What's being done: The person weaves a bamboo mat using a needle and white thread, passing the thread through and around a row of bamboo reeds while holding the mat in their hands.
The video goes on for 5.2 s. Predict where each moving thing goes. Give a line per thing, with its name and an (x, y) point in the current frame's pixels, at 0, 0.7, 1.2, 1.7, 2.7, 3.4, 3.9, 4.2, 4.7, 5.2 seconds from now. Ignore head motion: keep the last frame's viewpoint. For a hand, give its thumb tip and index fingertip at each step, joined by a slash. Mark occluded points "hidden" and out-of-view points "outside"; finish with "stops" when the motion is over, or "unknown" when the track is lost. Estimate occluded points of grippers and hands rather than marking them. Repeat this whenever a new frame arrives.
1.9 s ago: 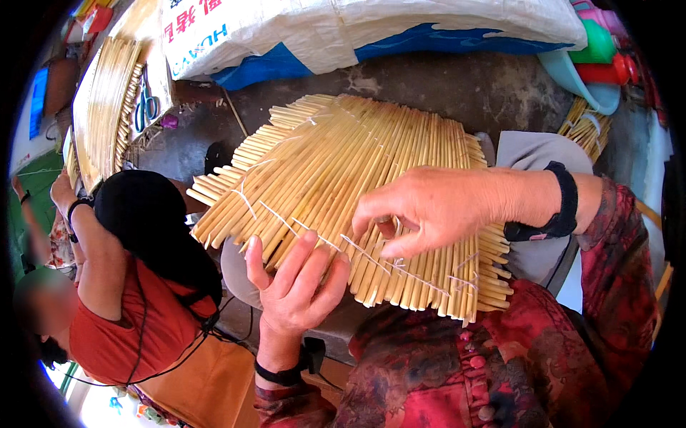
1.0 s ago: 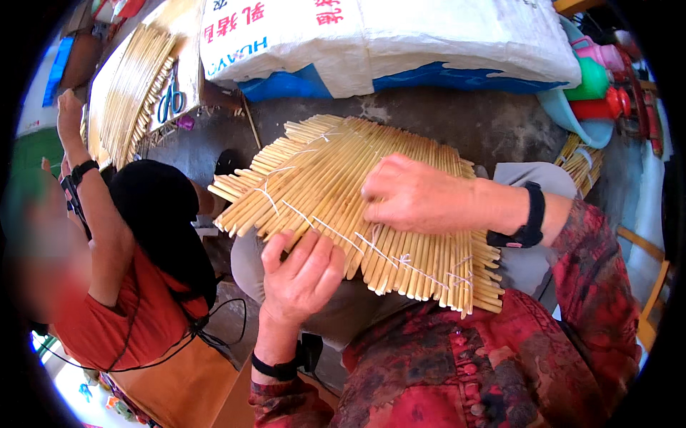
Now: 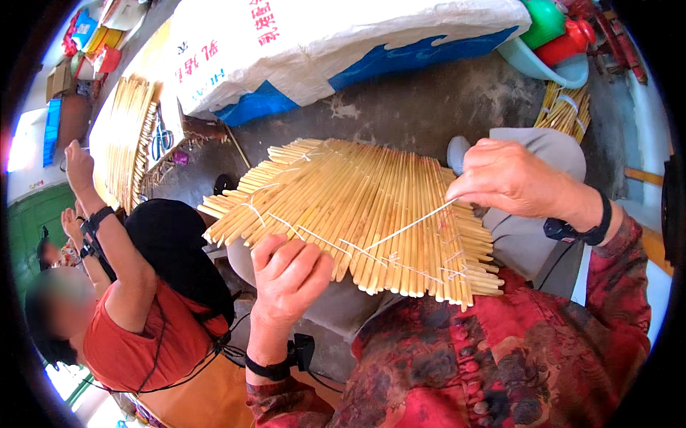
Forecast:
bamboo reed mat: (357, 211) (342, 204) (354, 204) (351, 203) (349, 206) (347, 206) (348, 205) (347, 204) (346, 204) (342, 206)
needle with white thread: (450, 201) (413, 154) (453, 181) (464, 150) (353, 252) (356, 249) stops
left hand: (319, 264)/(326, 257) (328, 272)/(331, 263) (323, 269)/(328, 265) (326, 269)/(327, 266) (329, 275)/(338, 273) (330, 277)/(339, 273) (331, 277)/(344, 274) (331, 275)/(341, 275) (331, 275)/(341, 275) (333, 272)/(346, 268)
right hand: (466, 204)/(459, 195) (425, 143)/(420, 137) (471, 179)/(461, 174) (464, 154)/(466, 148) (378, 256)/(369, 251) (381, 251)/(366, 248) (387, 248)/(368, 249) (385, 248)/(369, 248) (383, 248)/(366, 249) (390, 245)/(391, 238)

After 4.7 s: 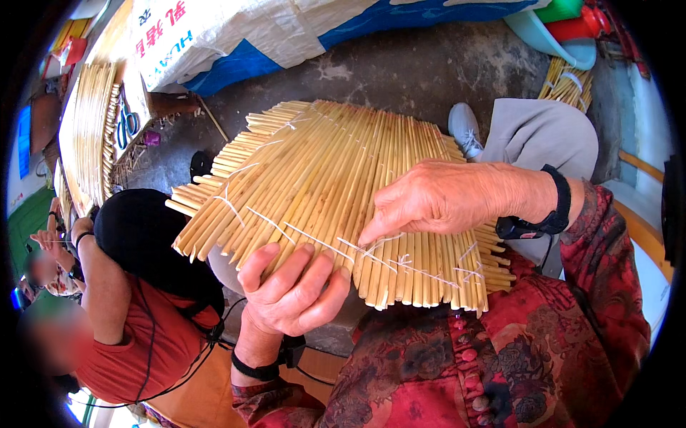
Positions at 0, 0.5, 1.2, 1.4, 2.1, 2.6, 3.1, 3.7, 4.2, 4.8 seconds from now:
bamboo reed mat: (343, 190) (338, 195) (360, 180) (361, 160) (341, 134) (329, 141) (325, 143) (337, 135) (385, 84) (381, 79)
needle with white thread: (359, 246) (363, 247) (424, 127) (443, 84) (442, 73) (436, 77) (434, 82) hidden hidden (418, 58)
left hand: (329, 276)/(342, 278) (331, 271)/(347, 271) (379, 138)/(408, 116) (348, 93)/(370, 50) (336, 94)/(324, 65) (332, 103)/(311, 78) (322, 91)/(306, 75) (327, 78)/(326, 26) (300, 72)/(308, 37) (376, 100)/(392, 61)
right hand: (391, 246)/(369, 244) (400, 245)/(401, 235) (454, 116)/(427, 110) (467, 90)/(430, 81) (459, 77)/(435, 74) (456, 87)/(425, 82) (446, 90)/(413, 87) (427, 81)/(423, 73) (463, 35)/(454, 32) (458, 40)/(458, 33)

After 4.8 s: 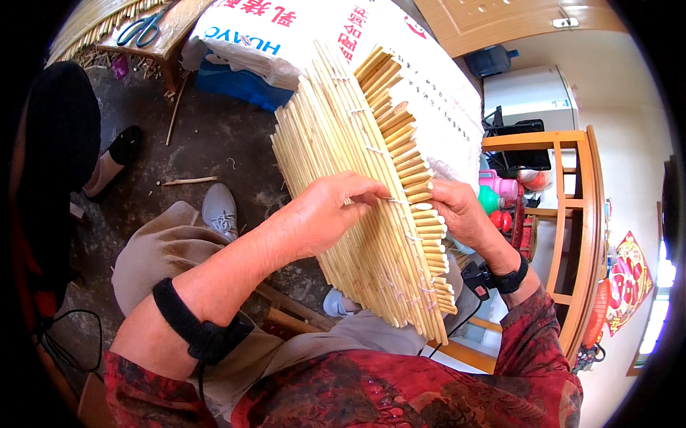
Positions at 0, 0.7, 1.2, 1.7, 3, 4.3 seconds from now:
bamboo reed mat: (362, 198) (370, 200) (363, 216) (344, 215) (411, 232) (406, 220)
needle with white thread: (394, 200) hidden hidden hidden (380, 226) (354, 291)
left hand: (358, 210)/(382, 193) (340, 168)/(375, 131) (361, 183)/(383, 170) (339, 201)/(357, 187) (378, 239)/(383, 221) (390, 209)/(388, 190)
right hand: (419, 201)/(421, 198) (412, 214)/(411, 205) (394, 232)/(384, 226) (365, 241)/(359, 220) (383, 236)/(372, 230) (356, 308)/(348, 301)

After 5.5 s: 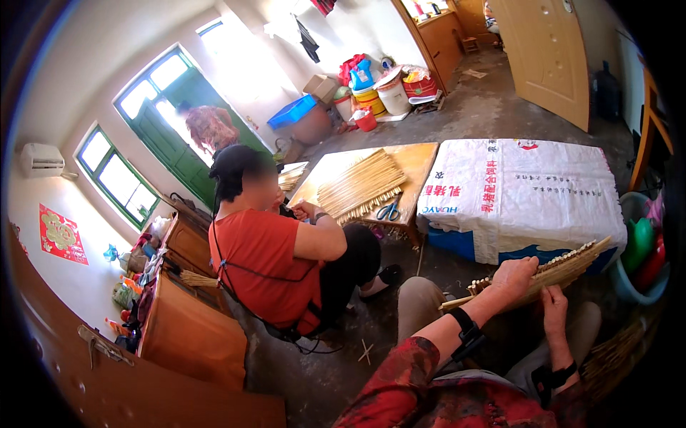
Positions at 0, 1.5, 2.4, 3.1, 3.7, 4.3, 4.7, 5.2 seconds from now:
bamboo reed mat: (536, 278) (540, 280) (545, 284) (537, 286) (540, 282) (541, 270) (538, 263) (535, 259)
needle with white thread: hidden (563, 305) hidden hidden hidden (521, 274) (528, 271) (499, 273)
left hand: (532, 277)/(528, 269) (534, 275)/(534, 269) (534, 283)/(530, 275) (535, 281)/(534, 272) (531, 278)/(527, 270) (517, 265)/(513, 250) (507, 257)/(506, 246) (506, 253)/(503, 243)
right hand: (541, 291)/(540, 293) (567, 316)/(568, 317) (484, 402)/(498, 386) outside (457, 416)/(469, 404) (519, 281)/(526, 276) (532, 273)/(524, 281) (496, 290)/(498, 287)

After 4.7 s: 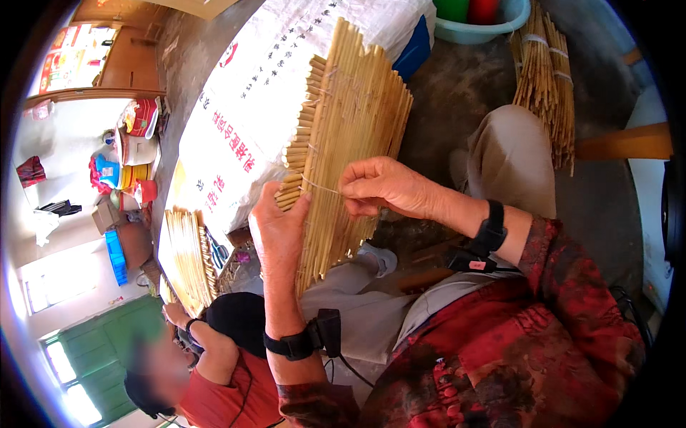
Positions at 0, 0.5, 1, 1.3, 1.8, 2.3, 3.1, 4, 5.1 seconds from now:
bamboo reed mat: (345, 150) (337, 151) (334, 156) (337, 157) (333, 153) (331, 151) (409, 218) (410, 228) (412, 223)
needle with white thread: (337, 192) (312, 235) (378, 206) (381, 162) (311, 187) (303, 189) hidden hidden (470, 310)
left hand: (305, 197)/(292, 188) (297, 198)/(285, 191) (297, 198)/(284, 189) (302, 199)/(285, 188) (296, 201)/(285, 193) (293, 200)/(283, 195) (410, 287)/(406, 277) (417, 293)/(414, 283) (414, 286)/(411, 278)
right hand: (345, 188)/(347, 204) (331, 251)/(329, 247) (395, 211)/(395, 208) (383, 171)/(385, 165) (321, 188)/(315, 180) (321, 195)/(311, 187) (453, 268)/(436, 259) (489, 277)/(473, 268) (477, 307)/(473, 307)

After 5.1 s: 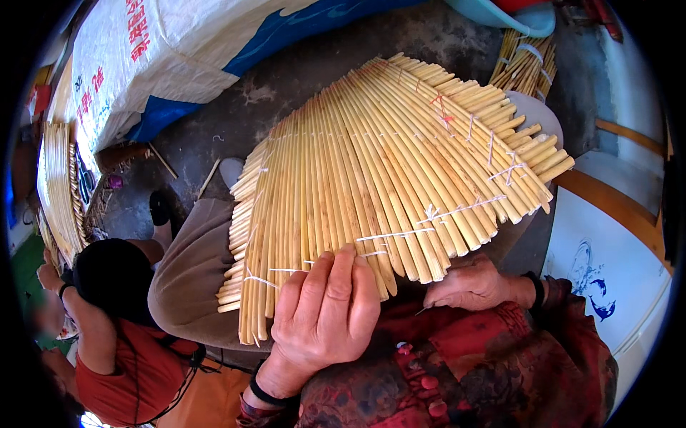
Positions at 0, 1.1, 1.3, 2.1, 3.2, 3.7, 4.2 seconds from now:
bamboo reed mat: (370, 182) (365, 181) (363, 179) (385, 140) (324, 79) (311, 82) (314, 77)
needle with white thread: (422, 310) (415, 293) (418, 293) (436, 218) (255, 124) (243, 126) (245, 127)
left hand: (358, 276)/(356, 266) (356, 292)/(367, 257) (357, 296)/(366, 267) (317, 234)/(315, 220) (223, 147)/(205, 127) (215, 146)/(198, 127) (217, 146)/(199, 129)
right hand: (433, 309)/(425, 306) (429, 295)/(417, 282) (432, 293)/(416, 282) (432, 257)/(427, 245) (283, 143)/(268, 120) (280, 138)/(261, 124) (275, 141)/(260, 125)

